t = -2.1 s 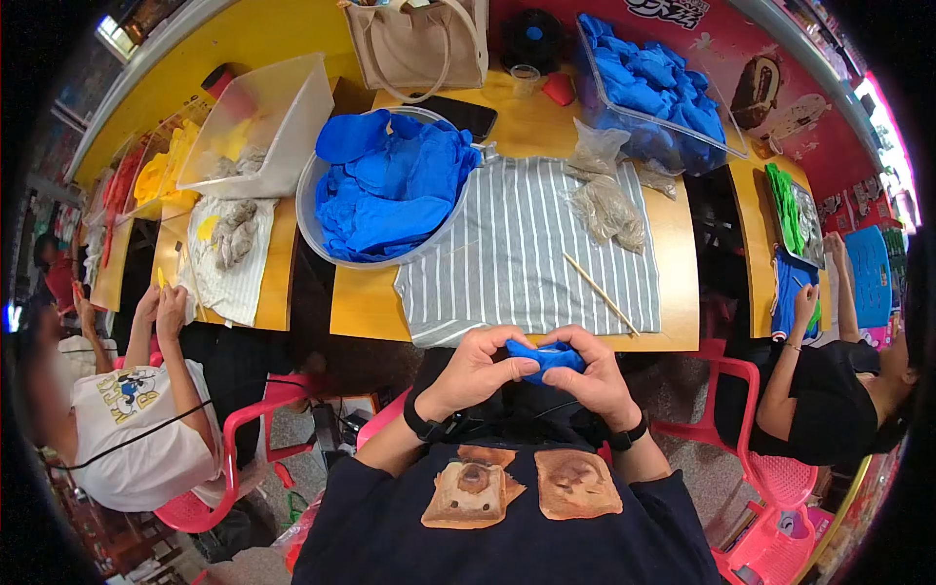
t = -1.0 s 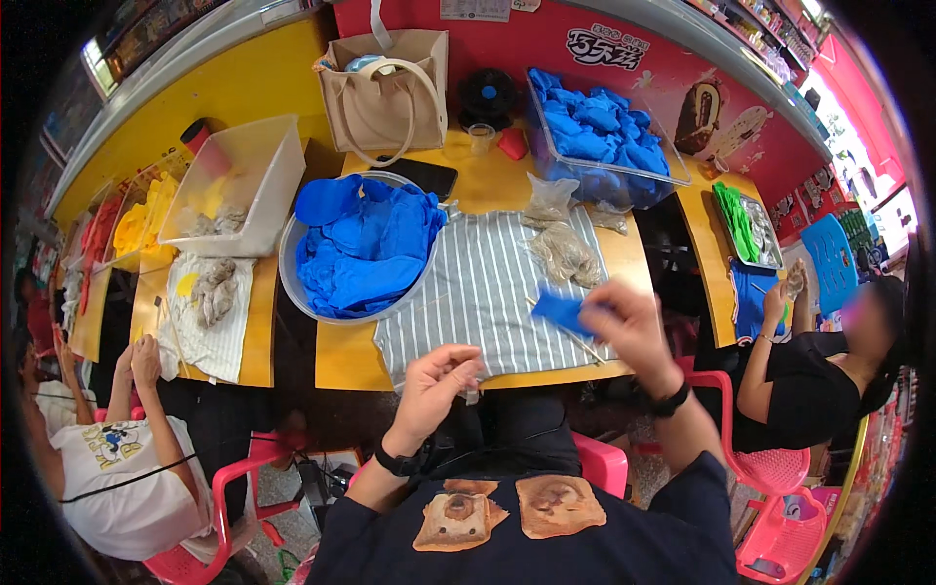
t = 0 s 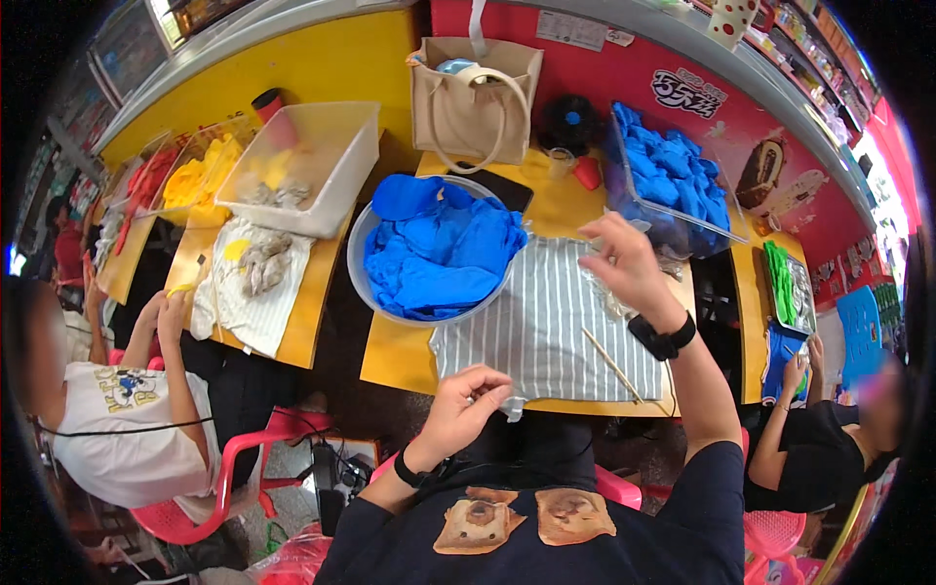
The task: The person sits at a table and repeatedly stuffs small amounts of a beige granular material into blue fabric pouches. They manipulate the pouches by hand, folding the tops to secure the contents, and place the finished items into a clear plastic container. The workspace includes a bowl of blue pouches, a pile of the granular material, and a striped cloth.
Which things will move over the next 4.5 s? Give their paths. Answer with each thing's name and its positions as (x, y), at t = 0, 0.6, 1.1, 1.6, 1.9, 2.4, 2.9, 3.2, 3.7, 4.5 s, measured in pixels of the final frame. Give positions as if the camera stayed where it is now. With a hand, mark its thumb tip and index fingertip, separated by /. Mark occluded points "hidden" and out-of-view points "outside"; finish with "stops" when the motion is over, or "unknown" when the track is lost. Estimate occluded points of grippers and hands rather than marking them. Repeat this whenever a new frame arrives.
blue fabric pouch: hidden (439, 287) (535, 371) (547, 390) (540, 388) (561, 367) (559, 379) (564, 363) (561, 382) (565, 379)
left hand: (504, 392)/(509, 387) (500, 396)/(505, 390) (514, 365)/(521, 373) (542, 384)/(551, 380) (539, 380)/(543, 374) (554, 397)/(550, 386) (547, 386)/(550, 382) (557, 383)/(559, 378) (542, 387)/(553, 381) (546, 381)/(555, 378)
right hand: (587, 265)/(584, 237) (486, 310)/(483, 308) (559, 394)/(555, 376) (564, 391)/(561, 374) (556, 393)/(560, 369) (552, 393)/(565, 370) (557, 391)/(565, 368) (560, 390)/(572, 368) (566, 392)/(571, 380) (555, 401)/(557, 390)

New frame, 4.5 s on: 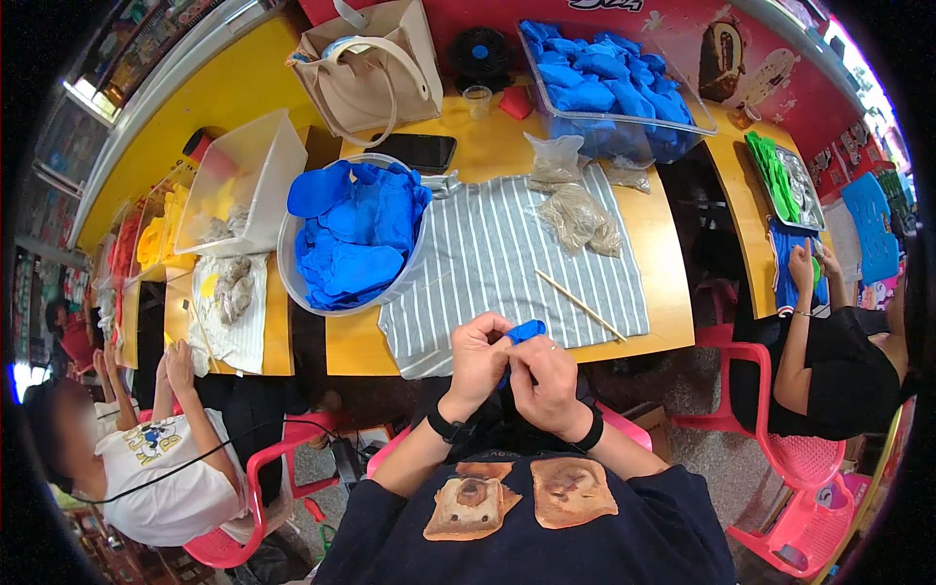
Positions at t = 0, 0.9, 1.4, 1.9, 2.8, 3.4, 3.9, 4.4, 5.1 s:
blue fabric pouch: (526, 332) (515, 334) (512, 337) (525, 372) (520, 364) (523, 375) (521, 370) stops
left hand: (511, 337)/(519, 332) (516, 343)/(518, 331) (514, 349)/(521, 333) (531, 397)/(534, 389) (498, 349)/(508, 340) (514, 360)/(512, 354) (522, 359)/(524, 352) (516, 354)/(530, 331) (515, 348)/(524, 337)
right hand: (516, 360)/(512, 348) (519, 358)/(518, 346) (529, 349)/(527, 345) (535, 343)/(529, 345) (544, 347)/(540, 346) (536, 346)/(536, 340) (533, 361)/(536, 360) (539, 353)/(541, 355) (529, 356)/(534, 357)

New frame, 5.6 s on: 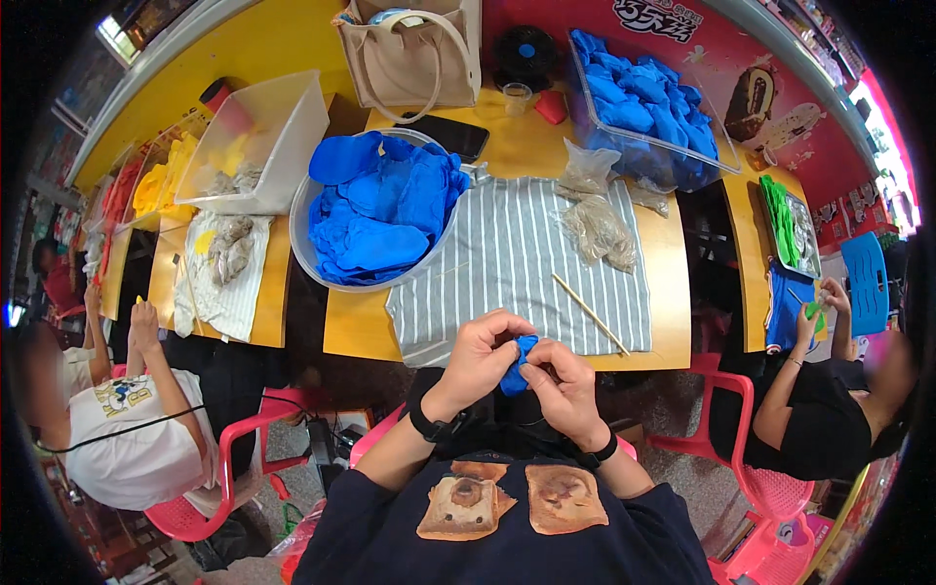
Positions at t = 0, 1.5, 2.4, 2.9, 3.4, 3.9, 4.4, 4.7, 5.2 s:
blue fabric pouch: (518, 366) (562, 355) (558, 368) (541, 369) (528, 347) (527, 361) (534, 351) (543, 319) (534, 309)
left hand: (517, 347)/(530, 334) (546, 359)/(552, 349) (547, 391)/(558, 328) (543, 388)/(557, 336) (530, 364)/(536, 325) (524, 373)/(537, 336) (525, 364)/(537, 322) (528, 371)/(524, 298) (543, 387)/(533, 306)
right hand: (524, 370)/(531, 369) (557, 342)/(571, 329) (543, 348)/(544, 333) (549, 360)/(537, 338) (538, 347)/(535, 341) (539, 362)/(537, 355) (550, 362)/(550, 341) (550, 353)/(564, 336) (552, 330)/(555, 323)

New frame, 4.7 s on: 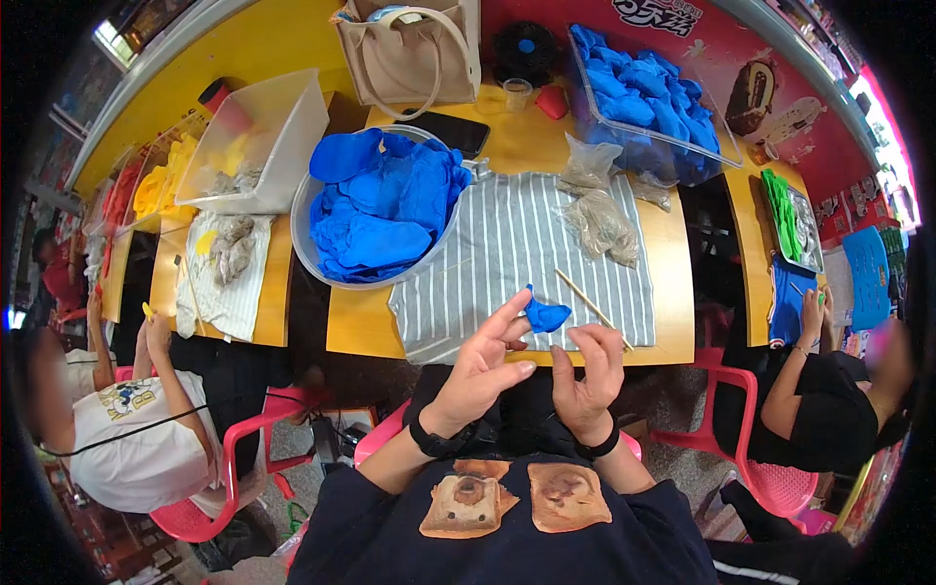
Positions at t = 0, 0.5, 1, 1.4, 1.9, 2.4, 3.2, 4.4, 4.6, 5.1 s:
blue fabric pouch: (546, 314) (537, 305) (534, 312) (523, 323) (524, 348) (528, 357) (529, 351) (505, 342) (522, 353) (532, 341)
thin wooden stick: (594, 309) (594, 309) (594, 309) (594, 309) (594, 309) (594, 309) (594, 309) (556, 350) stops
left hand: (531, 367)/(526, 293) (547, 383)/(535, 302) (522, 331)/(527, 318) (514, 332)/(520, 318) (527, 347)/(534, 342) (536, 353)/(548, 351) (521, 371)/(518, 357) (505, 337)/(510, 324) (521, 344)/(528, 333) (532, 342)/(534, 338)
right hand: (553, 349)/(568, 332) (555, 325)/(558, 318) (540, 338)/(544, 328) (534, 340)/(537, 336) (542, 335)/(542, 327) (550, 348)/(554, 338) (563, 344)/(569, 347) (595, 363)/(589, 357) (571, 361)/(570, 359) (553, 359)/(551, 358)

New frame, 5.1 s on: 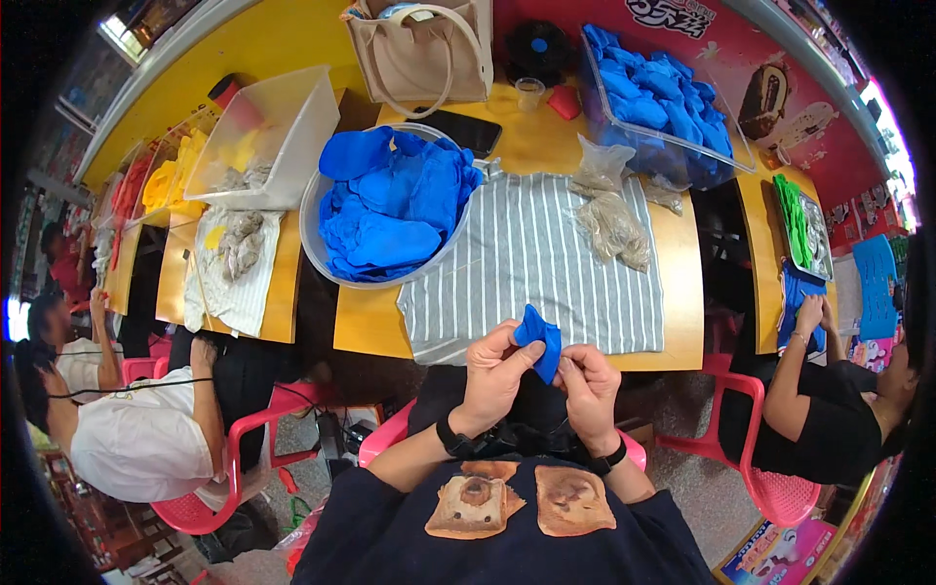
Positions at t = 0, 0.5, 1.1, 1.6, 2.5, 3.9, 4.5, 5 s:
blue fabric pouch: (541, 344) (540, 353) (545, 350) (539, 339) (542, 361) (543, 347) (519, 340) (540, 329)
thin wooden stick: (562, 358) hidden hidden hidden hidden hidden (544, 369) (564, 355)
left hand: (541, 345)/(543, 341) (535, 339)/(526, 343) (538, 336)/(532, 338) (536, 327)/(531, 330) (559, 350)/(552, 350) (551, 330)/(545, 335) (541, 312)/(541, 315) (535, 329)/(546, 319)

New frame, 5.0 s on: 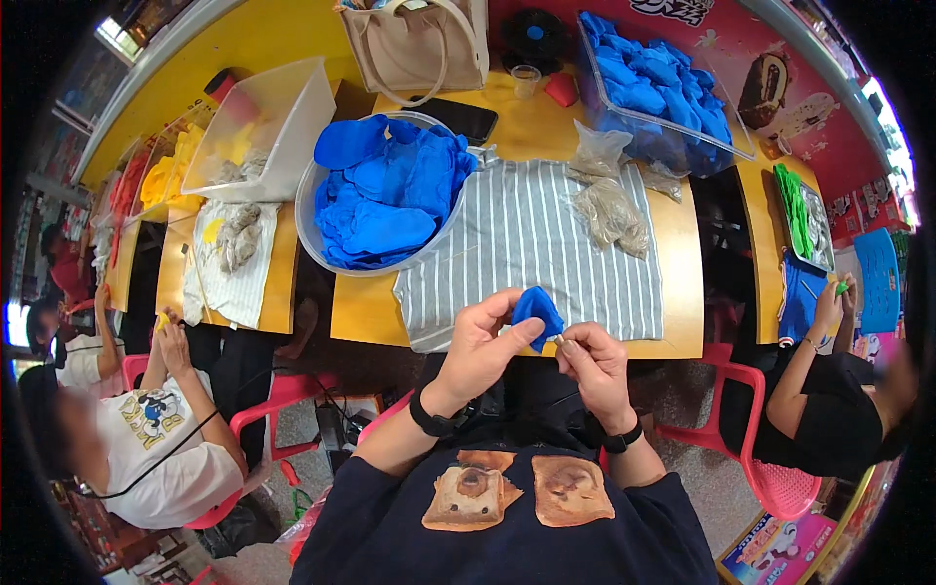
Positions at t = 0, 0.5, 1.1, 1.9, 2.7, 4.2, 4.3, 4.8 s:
blue fabric pouch: (537, 316) (536, 317) (518, 332) (522, 327) (521, 322) (525, 344) (526, 339) (515, 332)
left hand: (532, 316)/(543, 306) (540, 318)/(542, 322) (531, 308)/(537, 314) (529, 334)/(527, 333) (522, 324)/(523, 314) (526, 320)/(523, 324) (525, 316)/(523, 318) (519, 298)/(519, 301)
right hand: (567, 344)/(561, 345) (563, 347)/(559, 344) (579, 356)/(577, 352) (553, 353)/(550, 356) (551, 350)/(546, 354) (538, 358)/(538, 356) (543, 357)/(542, 356) (566, 360)/(564, 361)

